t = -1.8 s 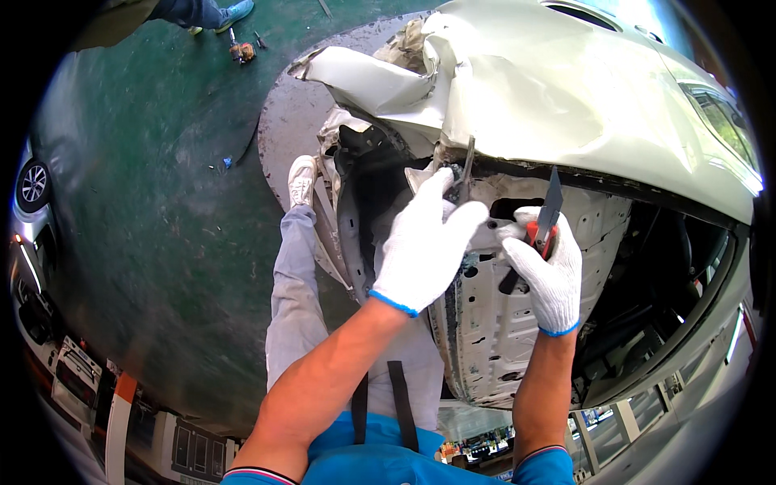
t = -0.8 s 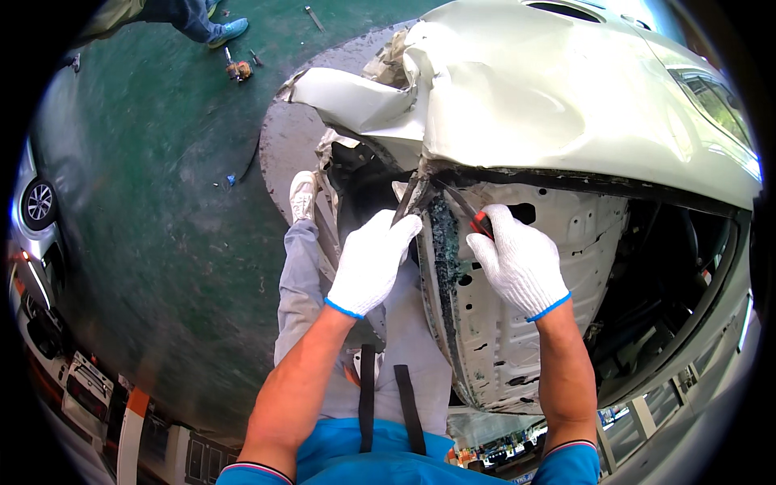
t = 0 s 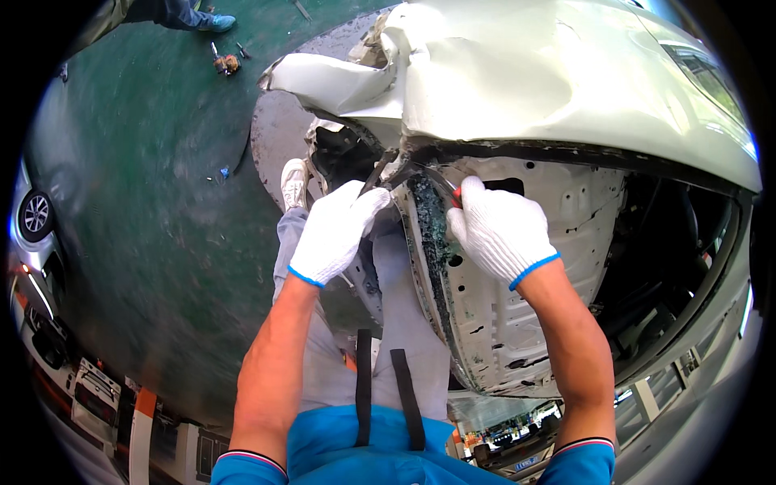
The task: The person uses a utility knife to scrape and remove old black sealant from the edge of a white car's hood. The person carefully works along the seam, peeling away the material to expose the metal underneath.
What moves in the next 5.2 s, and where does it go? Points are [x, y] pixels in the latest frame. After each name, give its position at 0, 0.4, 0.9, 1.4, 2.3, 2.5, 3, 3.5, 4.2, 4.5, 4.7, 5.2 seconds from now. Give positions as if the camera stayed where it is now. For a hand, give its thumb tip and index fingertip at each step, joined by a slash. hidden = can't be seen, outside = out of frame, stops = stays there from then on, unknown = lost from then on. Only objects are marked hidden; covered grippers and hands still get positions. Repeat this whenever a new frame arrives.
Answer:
red and black utility knife: [456, 194] [458, 202] [476, 200] [463, 192] [472, 193] [474, 191] [467, 212] [462, 221] [430, 250] [481, 214] [470, 215] [477, 215]
black rubber sealant strip: [383, 177] [386, 175] [392, 194] [390, 199] [384, 200] [383, 200] [382, 200] [383, 198] [386, 196] [389, 205] [384, 201] [383, 202]
left hand: [382, 196]/[375, 211] [383, 200]/[376, 209] [392, 212]/[395, 227] [389, 218]/[393, 233] [376, 221]/[375, 228] [376, 219]/[375, 227] [375, 214]/[379, 221] [380, 213]/[380, 224] [387, 210]/[385, 224] [387, 223]/[388, 237] [380, 216]/[379, 229] [380, 218]/[380, 225]
right hand: [457, 211]/[477, 206] [458, 220]/[479, 213] [474, 222]/[497, 211] [481, 216]/[492, 199] [498, 208]/[507, 204] [503, 213]/[511, 206] [496, 231]/[497, 223] [463, 235]/[470, 216] [437, 262]/[440, 241] [476, 236]/[486, 210] [471, 236]/[485, 217] [483, 238]/[495, 222]

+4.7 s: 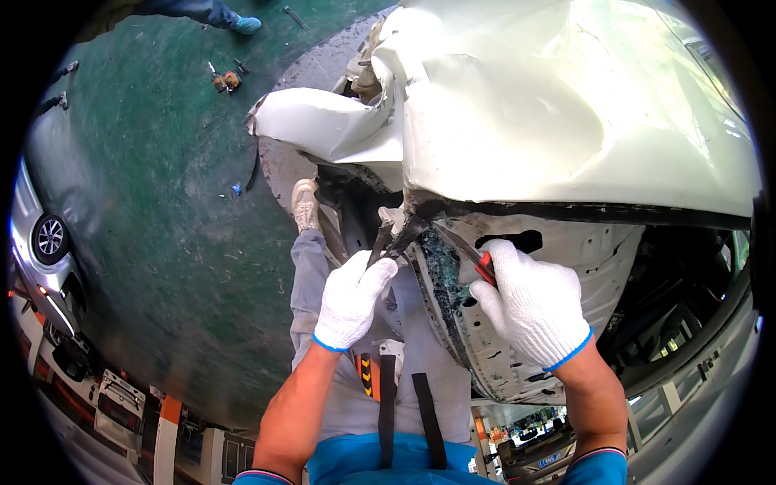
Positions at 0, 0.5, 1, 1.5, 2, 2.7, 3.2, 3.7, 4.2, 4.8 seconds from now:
red and black utility knife: [483, 263] [490, 264] [473, 258] [466, 258] [468, 265] [468, 265] [467, 265] [470, 262] stops
left hand: [388, 263]/[389, 274] [389, 264]/[389, 269] [385, 262]/[386, 267] [377, 255]/[380, 257] [383, 257]/[385, 258] [397, 258]/[392, 215] [420, 231]/[408, 239] [410, 232]/[407, 241] [416, 234]/[412, 240] [409, 238]/[406, 238]

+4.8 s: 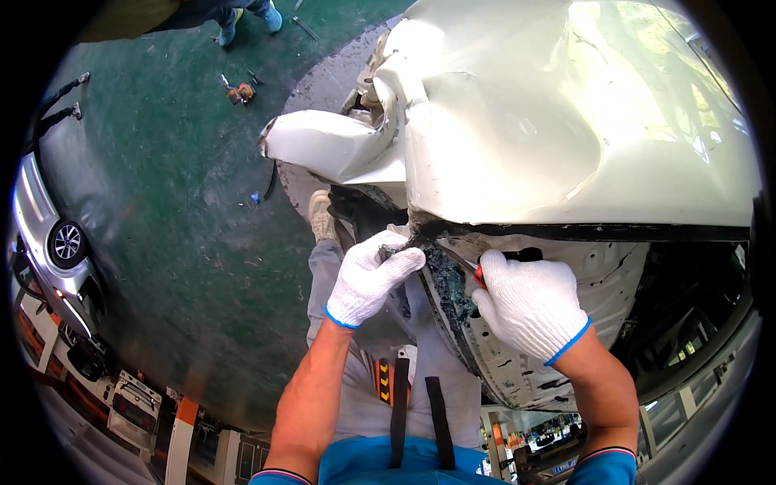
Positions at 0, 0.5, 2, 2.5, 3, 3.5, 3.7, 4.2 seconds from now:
red and black utility knife: [477, 270] [473, 272] [468, 270] [472, 270] [495, 273] [480, 265] [478, 263] [468, 258]
right hand: [484, 289]/[503, 280] [485, 286]/[498, 278] [498, 291]/[497, 279] [500, 292]/[502, 280] [501, 294]/[519, 281] [502, 293]/[510, 277] [498, 289]/[509, 273] [499, 275]/[503, 266]

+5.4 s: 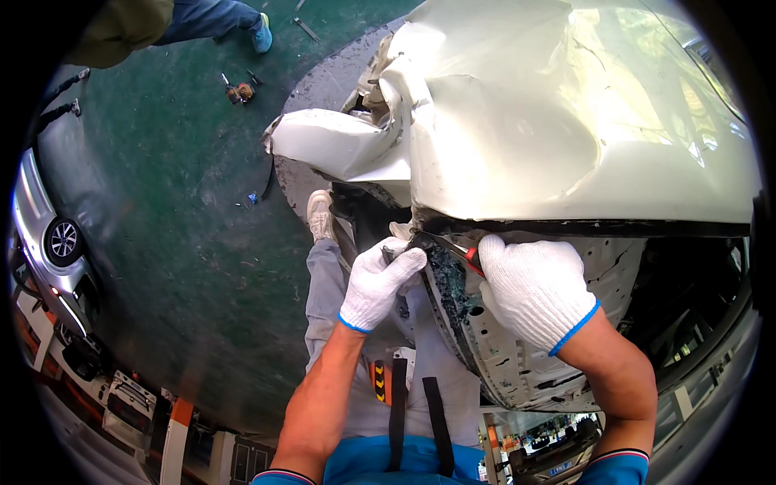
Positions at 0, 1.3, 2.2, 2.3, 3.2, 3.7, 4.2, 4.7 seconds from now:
red and black utility knife: [470, 255] [479, 258] [466, 255] [468, 257] [472, 260] [472, 261] [482, 266] [478, 264]

